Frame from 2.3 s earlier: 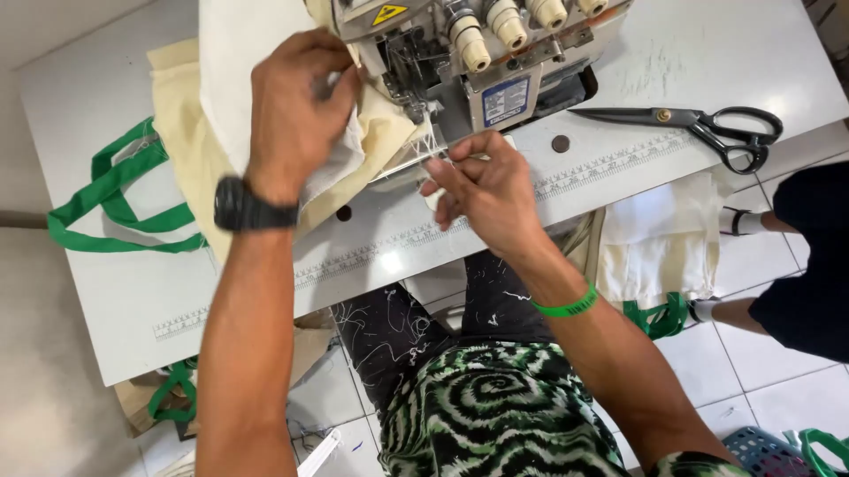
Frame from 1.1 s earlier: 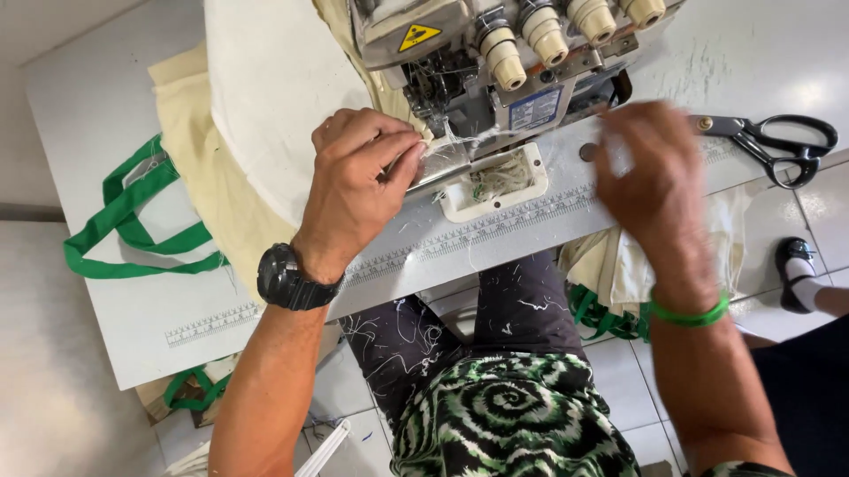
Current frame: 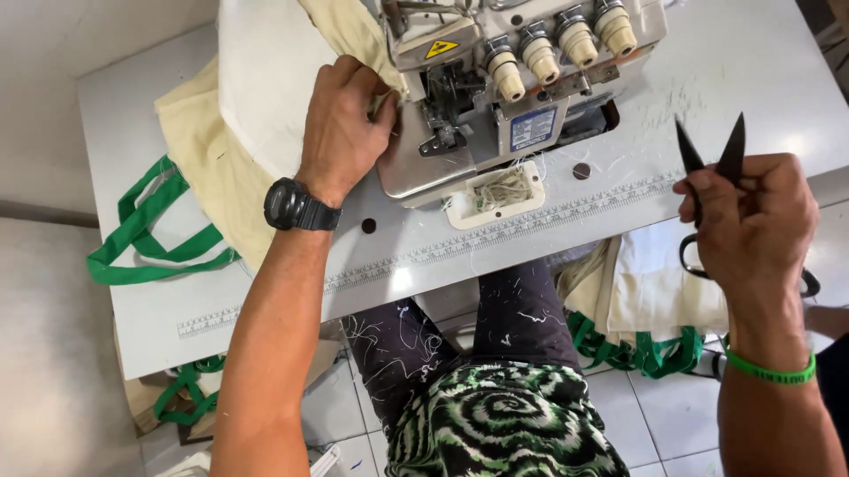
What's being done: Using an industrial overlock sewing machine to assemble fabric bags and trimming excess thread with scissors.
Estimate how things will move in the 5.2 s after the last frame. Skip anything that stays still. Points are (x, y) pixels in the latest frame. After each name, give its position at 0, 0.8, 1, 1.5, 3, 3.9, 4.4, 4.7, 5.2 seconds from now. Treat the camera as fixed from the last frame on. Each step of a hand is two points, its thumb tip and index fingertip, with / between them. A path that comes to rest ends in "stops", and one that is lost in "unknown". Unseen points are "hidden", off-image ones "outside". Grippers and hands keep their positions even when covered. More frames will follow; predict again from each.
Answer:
cream and white fabric bag with green handles: (252, 119) (224, 178) (213, 176) (223, 167) (341, 272) (377, 284) (389, 281) stops
large black tailor scissors: (723, 205) (511, 172) (562, 189) (706, 155) (716, 148) stops
left hand: (391, 96)/(381, 98) (378, 170)/(361, 177) (388, 180)/(368, 184) (333, 144)/(324, 140) (382, 158)/(401, 138) (445, 176)/(441, 149) (450, 161)/(433, 139) (436, 144)/(436, 129) (430, 156)/(443, 147)
right hand: (703, 164)/(724, 175) (437, 160)/(431, 134) (485, 150)/(489, 126) (668, 125)/(658, 88) (408, 242)/(405, 233) (473, 229)/(475, 247) (483, 218)/(486, 240) (483, 208)/(489, 228) (479, 215)/(489, 236)

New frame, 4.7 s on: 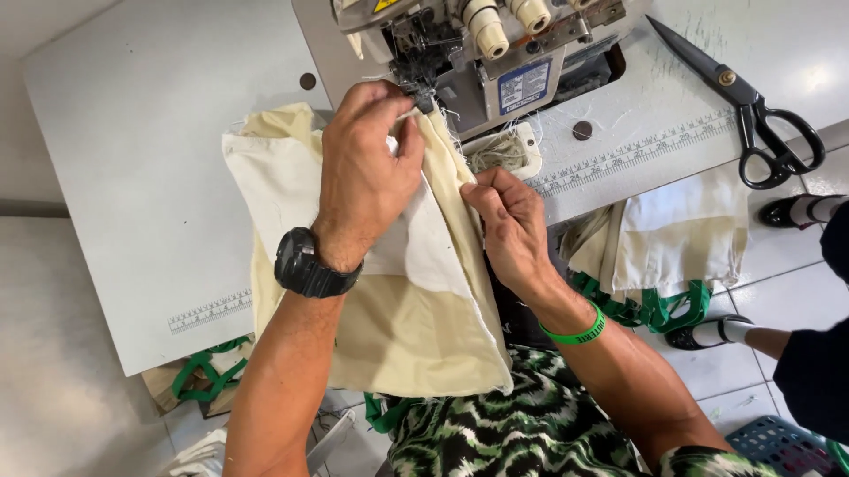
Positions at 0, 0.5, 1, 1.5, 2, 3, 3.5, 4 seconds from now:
cream and white fabric bag with green handles: (371, 276) (373, 276) (377, 264) (379, 257) (373, 240) (375, 201) (357, 162) (309, 197)
left hand: (412, 118)/(411, 100) (406, 133)/(419, 122) (403, 127)/(416, 117) (380, 86)/(391, 78) (440, 204)/(401, 196) (390, 85)/(389, 86) (366, 204)/(371, 186) (504, 386)/(489, 348)
right hand: (471, 188)/(479, 210) (467, 196)/(480, 219) (469, 207)/(468, 214) (451, 157)/(457, 182) (464, 200)/(482, 217) (452, 185)/(475, 211) (462, 199)/(471, 215) (483, 234)/(485, 235)

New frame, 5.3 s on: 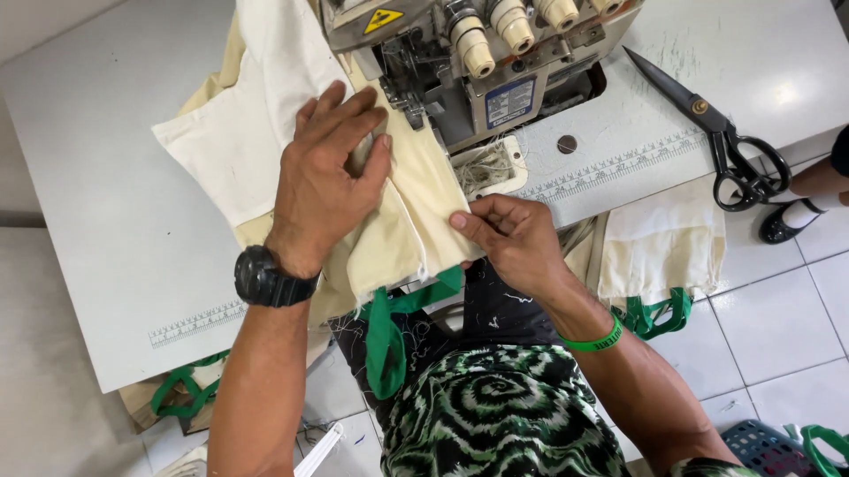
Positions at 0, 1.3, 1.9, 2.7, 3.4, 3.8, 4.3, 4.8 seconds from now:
cream and white fabric bag with green handles: (312, 139) (286, 100) (263, 70) (230, 97) (222, 125) (233, 125) (245, 125) (243, 125)
large black tailor scissors: (714, 123) (714, 123) (706, 142) (714, 192) (521, 172) (610, 123) (612, 141) (616, 154)
left hand: (386, 142)/(386, 115) (414, 202)/(412, 177) (407, 170)/(393, 128) (328, 113)/(337, 70) (309, 161)/(308, 151) unknown
right hand: (453, 220)/(458, 230) (430, 171)/(457, 159) (633, 112)/(681, 69) (649, 155)/(702, 138) (410, 121)/(417, 127) (589, 129)/(608, 117) (602, 140)/(598, 122) (600, 153)/(606, 126)

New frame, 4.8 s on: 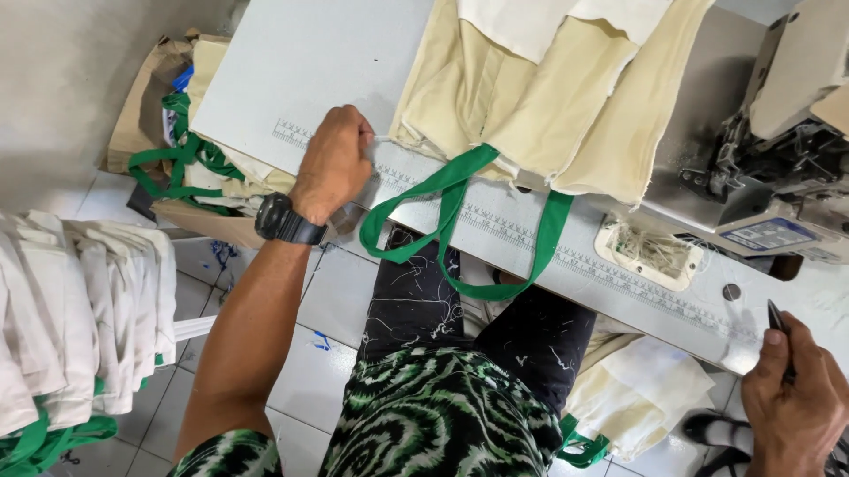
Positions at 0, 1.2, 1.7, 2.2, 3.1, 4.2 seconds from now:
cream and white fabric bag with green handles: (544, 60) (497, 63) (496, 74) (487, 88) (477, 91) (434, 98)
large black tailor scissors: (785, 344) (525, 254) (501, 235) (543, 276) (438, 234) (579, 317)
left hand: (366, 149)/(369, 142) (400, 171)/(402, 177) (386, 169)/(400, 181) (387, 208)/(374, 172) (377, 196)/(376, 199) (404, 194)/(403, 184)
right hand: (775, 333)/(791, 318) (462, 227)/(495, 207) (447, 213)/(456, 187) (514, 242)/(523, 229) (387, 209)/(399, 192) (535, 290)/(541, 277)

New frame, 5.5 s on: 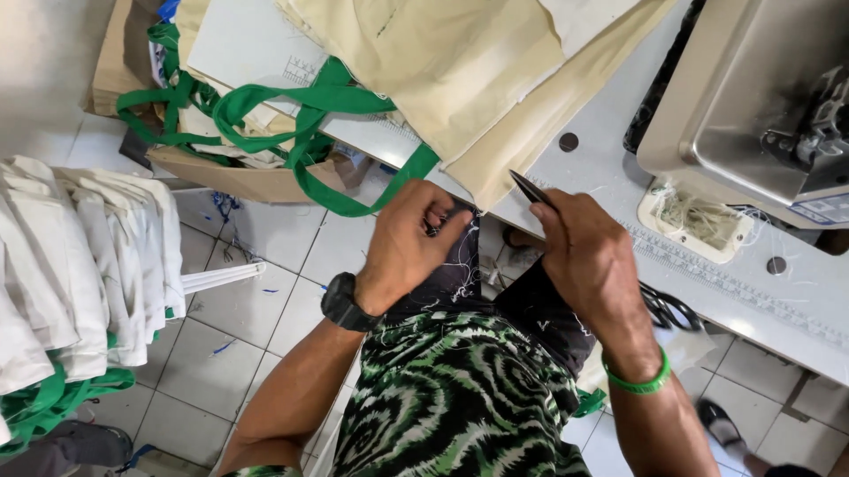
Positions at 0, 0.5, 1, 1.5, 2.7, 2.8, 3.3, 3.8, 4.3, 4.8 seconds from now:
cream and white fabric bag with green handles: (478, 53) (478, 53) (398, 12) (431, 49) stops
large black tailor scissors: (590, 245) (625, 277) (656, 295) (635, 292) (556, 236) (570, 251) (569, 265) (555, 259) (563, 268) (596, 278)
left hand: (466, 218)/(447, 208) (533, 166)/(507, 95) (365, 48)/outside (430, 167)/(473, 125) (448, 219)/(415, 234) (461, 223)/(431, 215) (448, 231)/(452, 234) (450, 252)/(443, 282) (469, 250)/(464, 209) (472, 232)/(471, 228)
right hand: (532, 212)/(536, 202) (569, 242)/(585, 234) (595, 263)/(619, 250) (580, 262)/(598, 248) (500, 212)/(498, 196) (503, 222)/(515, 208) (501, 248)/(512, 235) (483, 242)/(488, 232) (498, 262)/(511, 248) (519, 260)/(532, 242)

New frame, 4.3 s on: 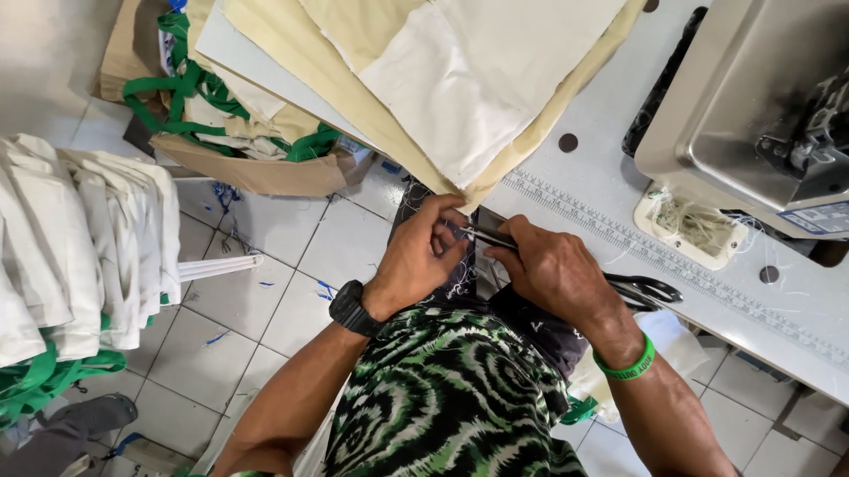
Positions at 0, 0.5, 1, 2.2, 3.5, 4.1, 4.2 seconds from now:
cream and white fabric bag with green handles: (438, 46) (438, 46) (438, 46) (500, 34) (496, 66) stops
large black tailor scissors: (557, 265) (589, 276) (558, 252) (632, 309) (602, 292) (573, 269) (577, 269)
left hand: (466, 244)/(462, 203) (469, 227)/(468, 224) (471, 241)/(469, 245) (482, 126)/(450, 146) (477, 224)/(479, 225) (471, 247)/(470, 265) (464, 230)/(459, 266)
right hand: (493, 256)/(507, 243) (515, 255)/(528, 238) (485, 234)/(482, 221) (572, 274)/(567, 250) (532, 254)/(540, 241) (498, 245)/(499, 229) (502, 251)/(502, 236)

